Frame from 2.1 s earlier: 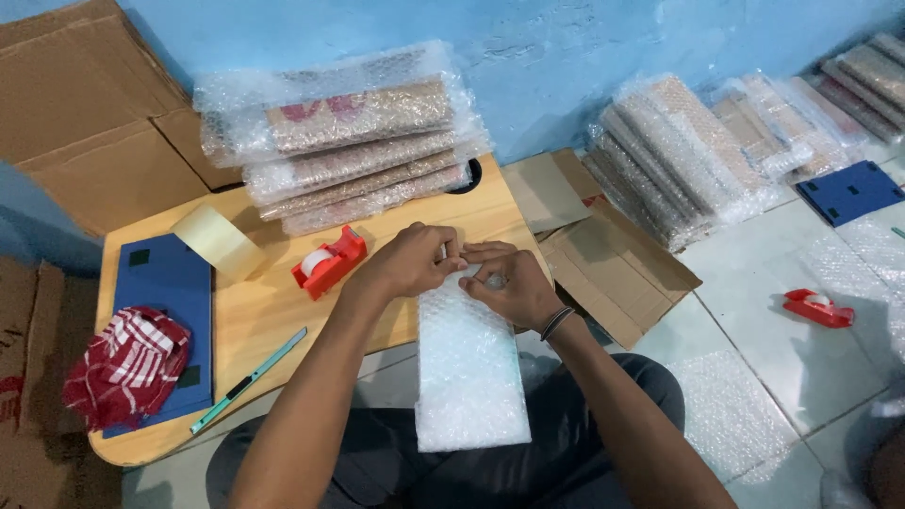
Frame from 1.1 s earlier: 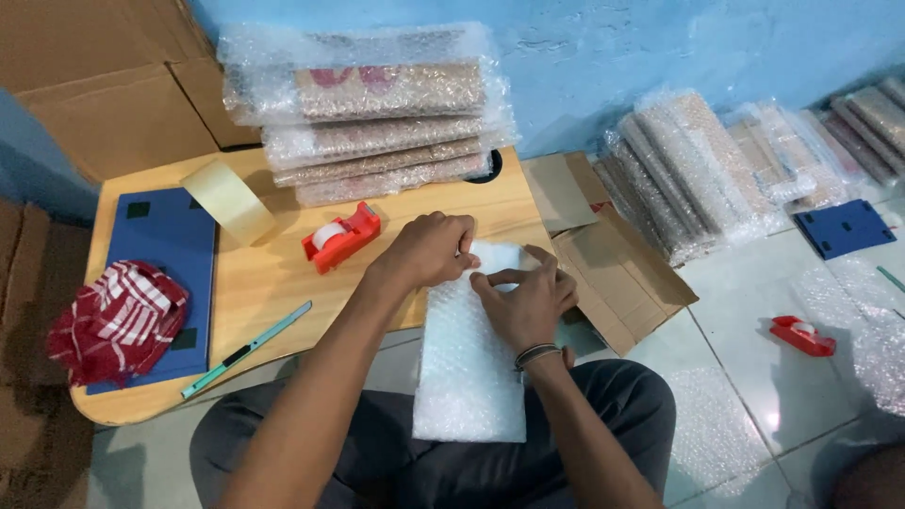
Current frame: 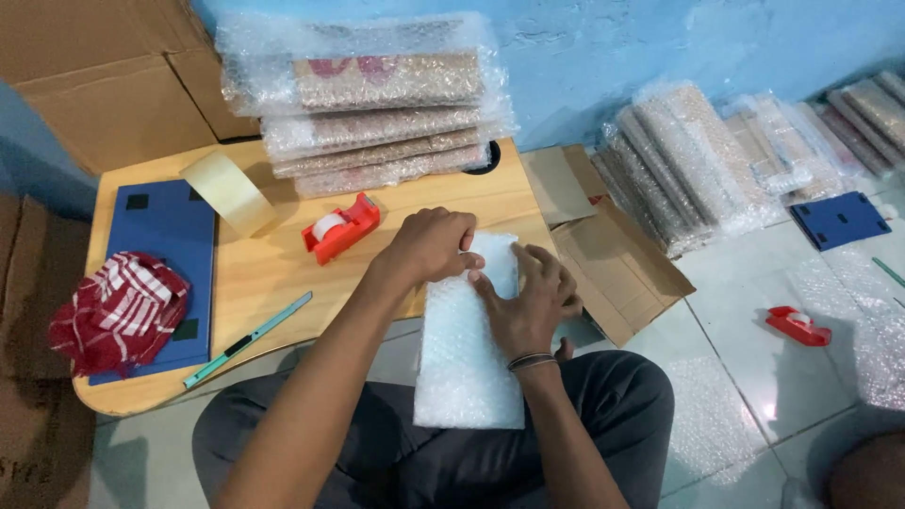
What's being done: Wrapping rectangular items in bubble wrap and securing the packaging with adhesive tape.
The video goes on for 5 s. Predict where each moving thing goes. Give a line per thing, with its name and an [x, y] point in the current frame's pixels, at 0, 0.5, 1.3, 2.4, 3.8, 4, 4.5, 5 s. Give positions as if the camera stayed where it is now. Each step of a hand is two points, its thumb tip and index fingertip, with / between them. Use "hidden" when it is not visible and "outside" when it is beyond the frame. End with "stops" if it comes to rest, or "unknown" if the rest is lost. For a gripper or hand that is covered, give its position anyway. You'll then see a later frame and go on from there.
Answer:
white bubble-wrapped rectangular item: [468, 336] [469, 338] [467, 341] [463, 325] [437, 318] [438, 292] [445, 289] [458, 291]
left hand: [474, 262]/[460, 253] [473, 266]/[462, 257] [468, 268]/[458, 263] [400, 414]/[393, 389] [351, 351]/[351, 327] [399, 324]/[340, 280] [434, 339]/[353, 291] [479, 439]/[466, 403]
right hand: [474, 274]/[514, 248] [479, 275]/[505, 251] [486, 272]/[491, 259] [489, 275]/[507, 251] [524, 276]/[527, 269] [528, 275]/[536, 272] [564, 263]/[568, 264] [668, 323]/[672, 340]

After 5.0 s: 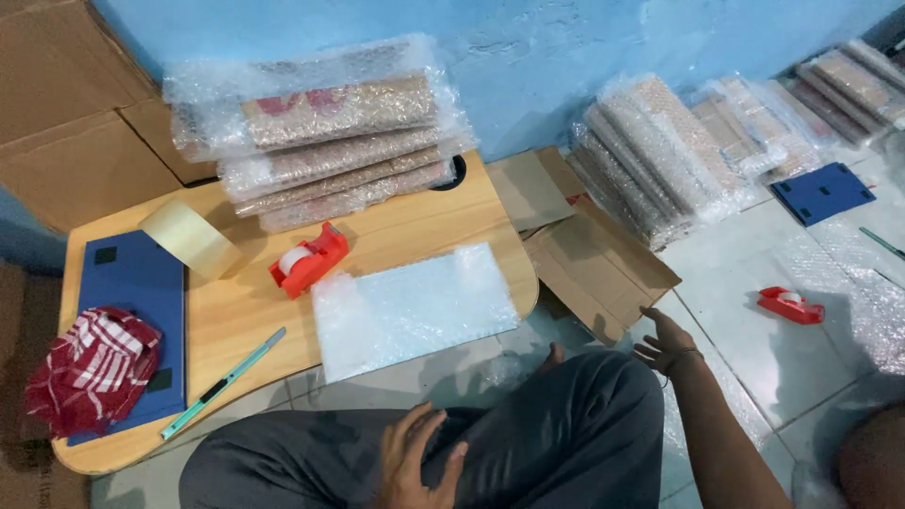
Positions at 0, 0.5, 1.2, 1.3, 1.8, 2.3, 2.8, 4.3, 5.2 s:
white bubble-wrapped rectangular item: [414, 311] [414, 311] [414, 311] [414, 311] [421, 326] [389, 442] [426, 309] [415, 311] [411, 277]
creased brown cardboard sheet: [600, 269] [604, 255] [677, 224] [645, 227] [561, 221] [527, 243] [456, 386] [424, 377] [415, 314]
left hand: [463, 452]/[446, 418] [467, 454]/[453, 421] [428, 386]/[406, 292] [423, 368]/[404, 266] [424, 376]/[418, 278] outside/[400, 374] [421, 391]/[429, 255] [384, 399]/[372, 313] [352, 335]/[325, 310]
right hand: [646, 308]/[654, 324] [637, 302]/[629, 302] [803, 275]/[808, 270] [779, 260]/[775, 245] [700, 230]/[691, 221] [649, 245]/[638, 240] [558, 303]/[545, 296] [522, 389]/[506, 286] [496, 290]/[500, 260]

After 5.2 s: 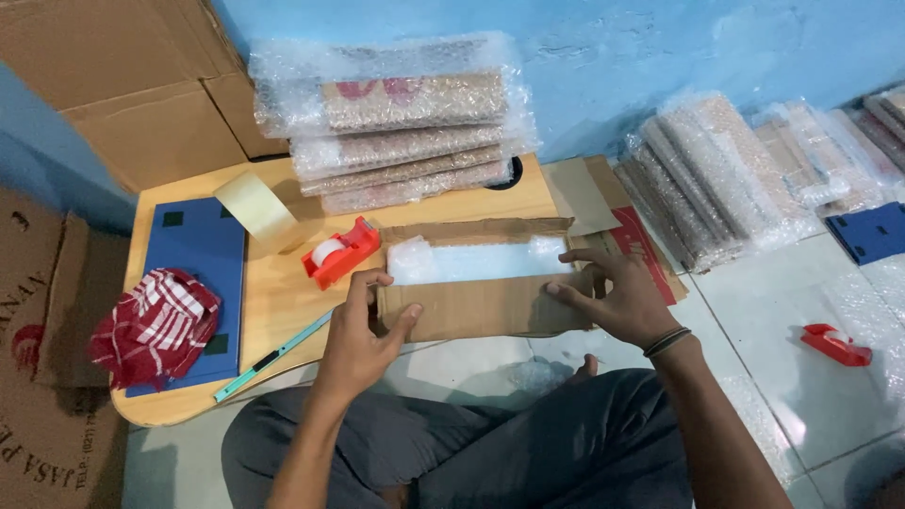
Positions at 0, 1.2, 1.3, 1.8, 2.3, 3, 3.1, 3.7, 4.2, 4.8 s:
white bubble-wrapped rectangular item: [478, 263] [480, 256] [480, 257] [481, 259] [486, 256] [475, 260] [473, 261] [466, 254] stops
creased brown cardboard sheet: [481, 300] [483, 294] [482, 295] [485, 296] [488, 293] [479, 291] [477, 292] [467, 285] [470, 282] [469, 275]
left hand: [415, 312]/[391, 285] [421, 279]/[405, 293] [422, 282]/[401, 296] [426, 281]/[404, 280] [437, 282]/[427, 217] [438, 279]/[429, 261] [437, 278]/[430, 261] [432, 265]/[435, 242] [435, 262]/[449, 242] [434, 258]/[449, 235]
right hand: [556, 288]/[562, 259] [538, 282]/[548, 208] [544, 281]/[548, 210] [528, 267]/[543, 230] [528, 265]/[538, 227] [523, 264]/[512, 239] [526, 265]/[510, 241] [496, 263]/[507, 234] [494, 257]/[505, 230] [492, 248]/[491, 231]

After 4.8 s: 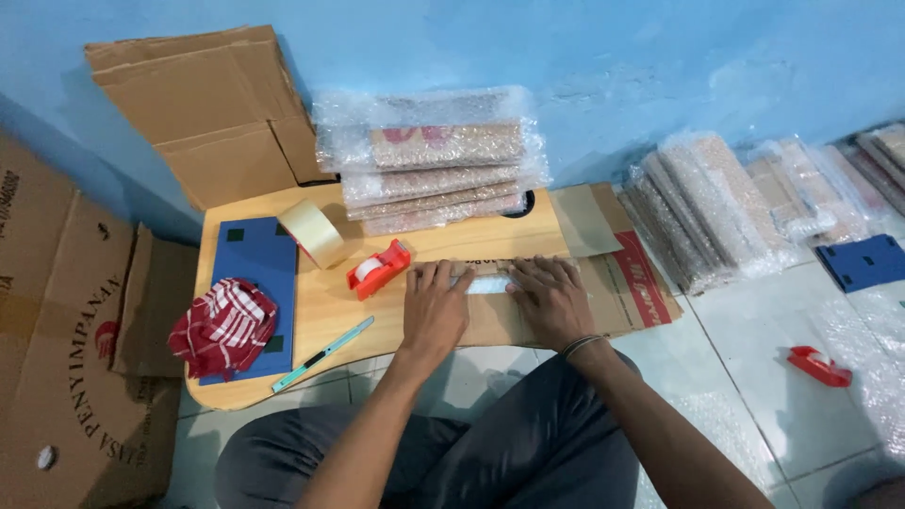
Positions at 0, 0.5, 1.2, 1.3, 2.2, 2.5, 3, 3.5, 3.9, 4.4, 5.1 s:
roll of clear packing tape: [311, 233] [311, 233] [311, 233] [311, 233] [311, 233] [311, 233] [311, 233] [311, 233] [311, 233] [311, 233] [306, 253]
left hand: [458, 294]/[472, 273] [463, 288]/[476, 270] [506, 332]/[477, 267] [512, 341]/[476, 267] [503, 359]/[484, 277] [504, 359]/[484, 280] [508, 353]/[481, 281] [507, 329]/[480, 279] [492, 302]/[480, 279] [318, 256]/[307, 211] [286, 258]/[294, 217]
right hand: [510, 287]/[509, 270] [507, 288]/[503, 269] [505, 292]/[508, 278] [501, 306]/[507, 278] [513, 370]/[511, 284] [506, 366]/[509, 287] [504, 355]/[515, 291] [502, 332]/[505, 285] [494, 305]/[506, 295] stops

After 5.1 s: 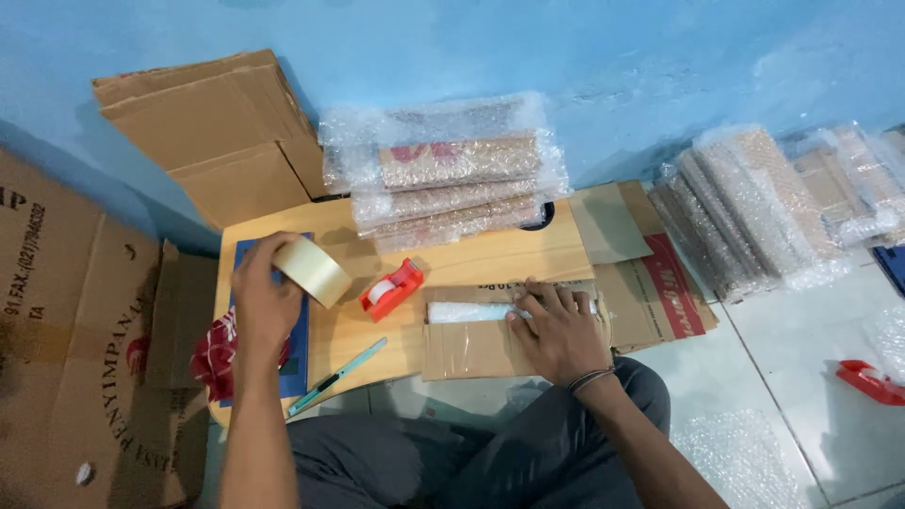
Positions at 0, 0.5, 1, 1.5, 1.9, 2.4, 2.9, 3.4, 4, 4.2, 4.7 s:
roll of clear packing tape: [312, 270] [280, 320] [295, 323] [295, 323] [295, 323] [295, 323] [295, 323] [295, 323] [295, 323] [295, 323] [308, 313]
left hand: [293, 275]/[299, 235] [261, 323]/[251, 317] [452, 370]/[421, 295] [459, 392]/[457, 291] [462, 385]/[456, 292] [478, 396]/[464, 289] [477, 387]/[466, 295] [485, 386]/[468, 297] [482, 346]/[464, 288] [415, 310]/[402, 261] [332, 353]/[290, 281]
right hand: [506, 315]/[521, 308] [506, 314]/[524, 313] [506, 317]/[519, 310] [507, 316]/[523, 310] [496, 327]/[506, 295] [491, 328]/[499, 294] [548, 384]/[515, 283] [534, 386]/[519, 296] [527, 373]/[526, 288] [527, 364]/[526, 289] [527, 360]/[528, 283]

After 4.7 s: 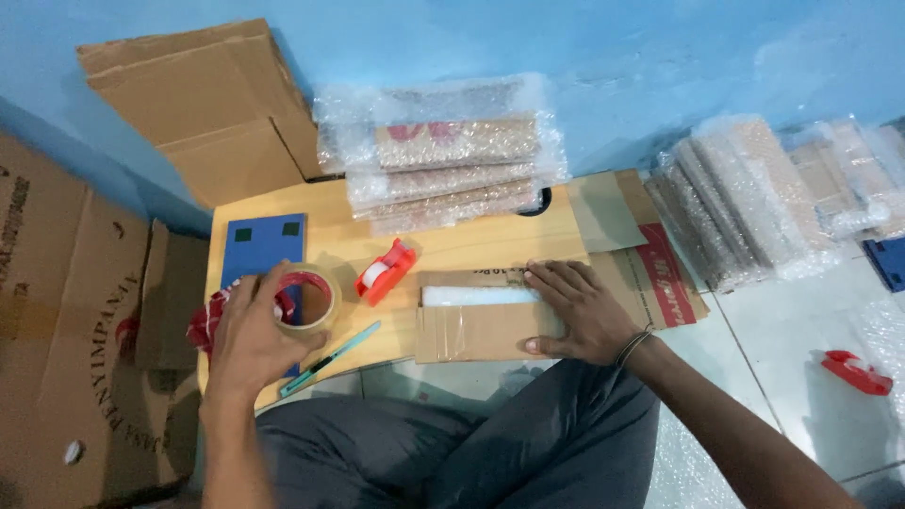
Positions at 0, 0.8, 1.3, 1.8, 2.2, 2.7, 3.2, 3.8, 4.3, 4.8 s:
roll of clear packing tape: [303, 300] [533, 256] [536, 258] [552, 255] [554, 252] [544, 250] [539, 252] [534, 252] stops
left hand: [327, 340]/[285, 267] [539, 294]/[523, 216] [526, 300]/[523, 217] [532, 294]/[539, 260] [516, 283]/[539, 269] [520, 277]/[520, 275] [515, 271]/[515, 273] [511, 266]/[516, 272] [515, 264]/[520, 272] [511, 278]/[529, 265]
right hand: [524, 349]/[526, 272] [537, 339]/[548, 290] [565, 253]/[568, 234] [549, 264]/[583, 247] [547, 269]/[572, 238] [545, 266]/[550, 260] [552, 250]/[541, 231] [550, 247]/[549, 237] [552, 242]/[551, 236] [557, 240]/[562, 241]

